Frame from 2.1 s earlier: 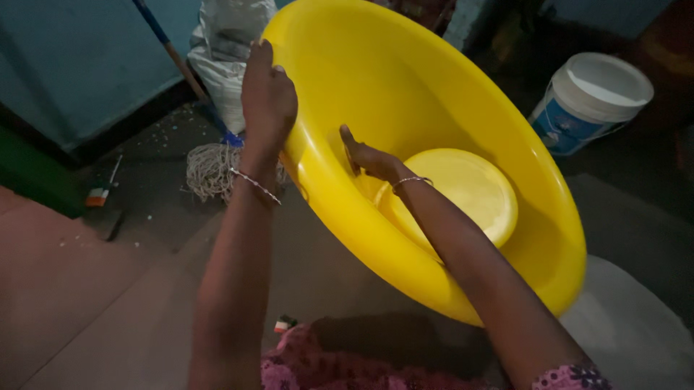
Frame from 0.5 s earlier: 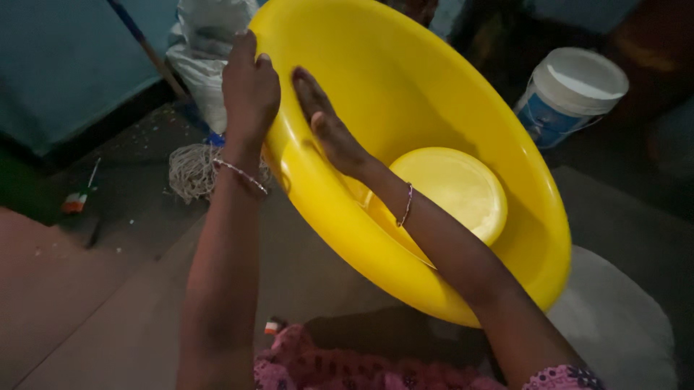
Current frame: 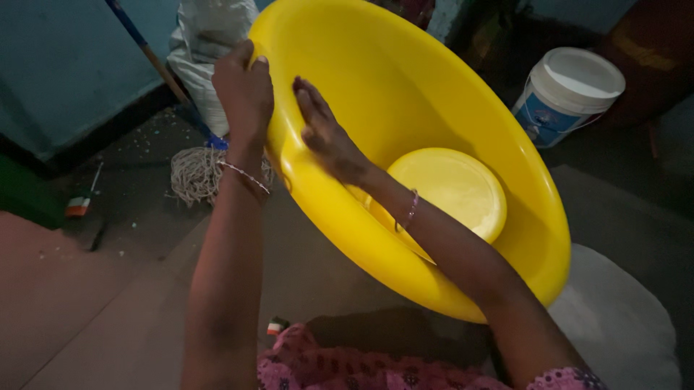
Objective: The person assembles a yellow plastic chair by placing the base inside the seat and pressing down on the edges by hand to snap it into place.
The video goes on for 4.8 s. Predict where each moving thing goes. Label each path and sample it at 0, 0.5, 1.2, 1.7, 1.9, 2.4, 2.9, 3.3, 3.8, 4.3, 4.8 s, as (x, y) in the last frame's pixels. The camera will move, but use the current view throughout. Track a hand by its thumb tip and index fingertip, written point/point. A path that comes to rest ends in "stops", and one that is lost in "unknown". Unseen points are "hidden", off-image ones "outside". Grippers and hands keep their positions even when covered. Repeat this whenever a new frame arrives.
yellow plastic tub chair: (412, 160) (410, 148) (409, 152) (403, 146) (404, 150) (404, 158) (405, 157) (411, 162) (411, 162) (405, 158) (412, 154)
left hand: (261, 59)/(254, 49) (264, 58)/(248, 29) (275, 68)/(250, 42) (291, 60)/(264, 29) (316, 80)/(270, 36) (343, 107)/(310, 95) (333, 98)/(310, 94) (330, 97)/(311, 92) (331, 100)/(310, 95) (322, 94)/(303, 81) (325, 92)/(304, 81)
right hand: (306, 135)/(301, 89) (337, 118)/(336, 137) (370, 190)/(327, 140) (435, 272)/(423, 245) (426, 260)/(410, 249) (389, 247)/(372, 229) (400, 242)/(393, 232) (463, 289)/(461, 287) (416, 262)/(409, 245) (446, 244)/(441, 247) (517, 281)/(506, 273)

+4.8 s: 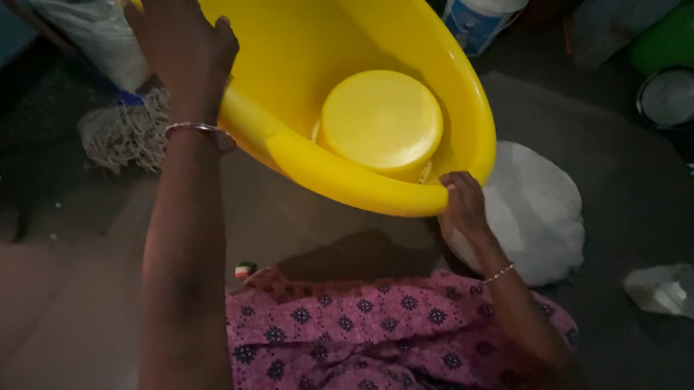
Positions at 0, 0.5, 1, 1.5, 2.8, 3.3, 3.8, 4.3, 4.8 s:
yellow plastic tub chair: (334, 82) (334, 82) (314, 85) stops
left hand: (220, 22)/(191, 13) (218, 24)/(194, 22) (318, 97)/(300, 75) (345, 162)/(319, 169) (293, 150)/(290, 158) (291, 148)/(288, 155) (293, 154)/(282, 154) (254, 130)/(214, 108) (310, 178)/(298, 177)
right hand: (452, 188)/(442, 184) (372, 218)/(386, 177) (361, 223)/(380, 191) (390, 191)/(392, 176) (316, 191)/(323, 170) (343, 187)/(348, 186) (402, 198)/(404, 178) (335, 225)/(355, 200) (359, 198)/(358, 187)

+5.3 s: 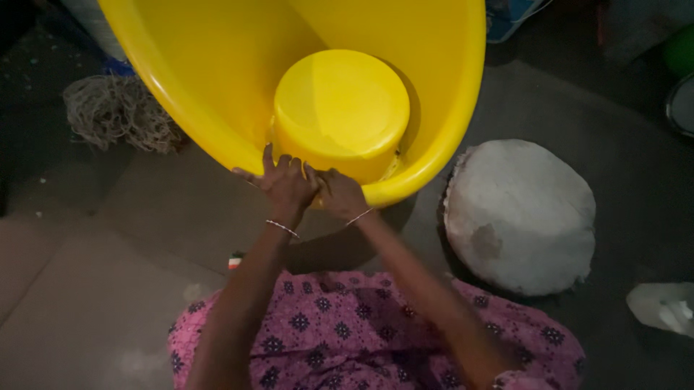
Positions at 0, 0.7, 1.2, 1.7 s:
right hand: (318, 187)/(321, 184) (338, 184)/(343, 188) (403, 174)/(407, 169) (332, 212)/(326, 180)

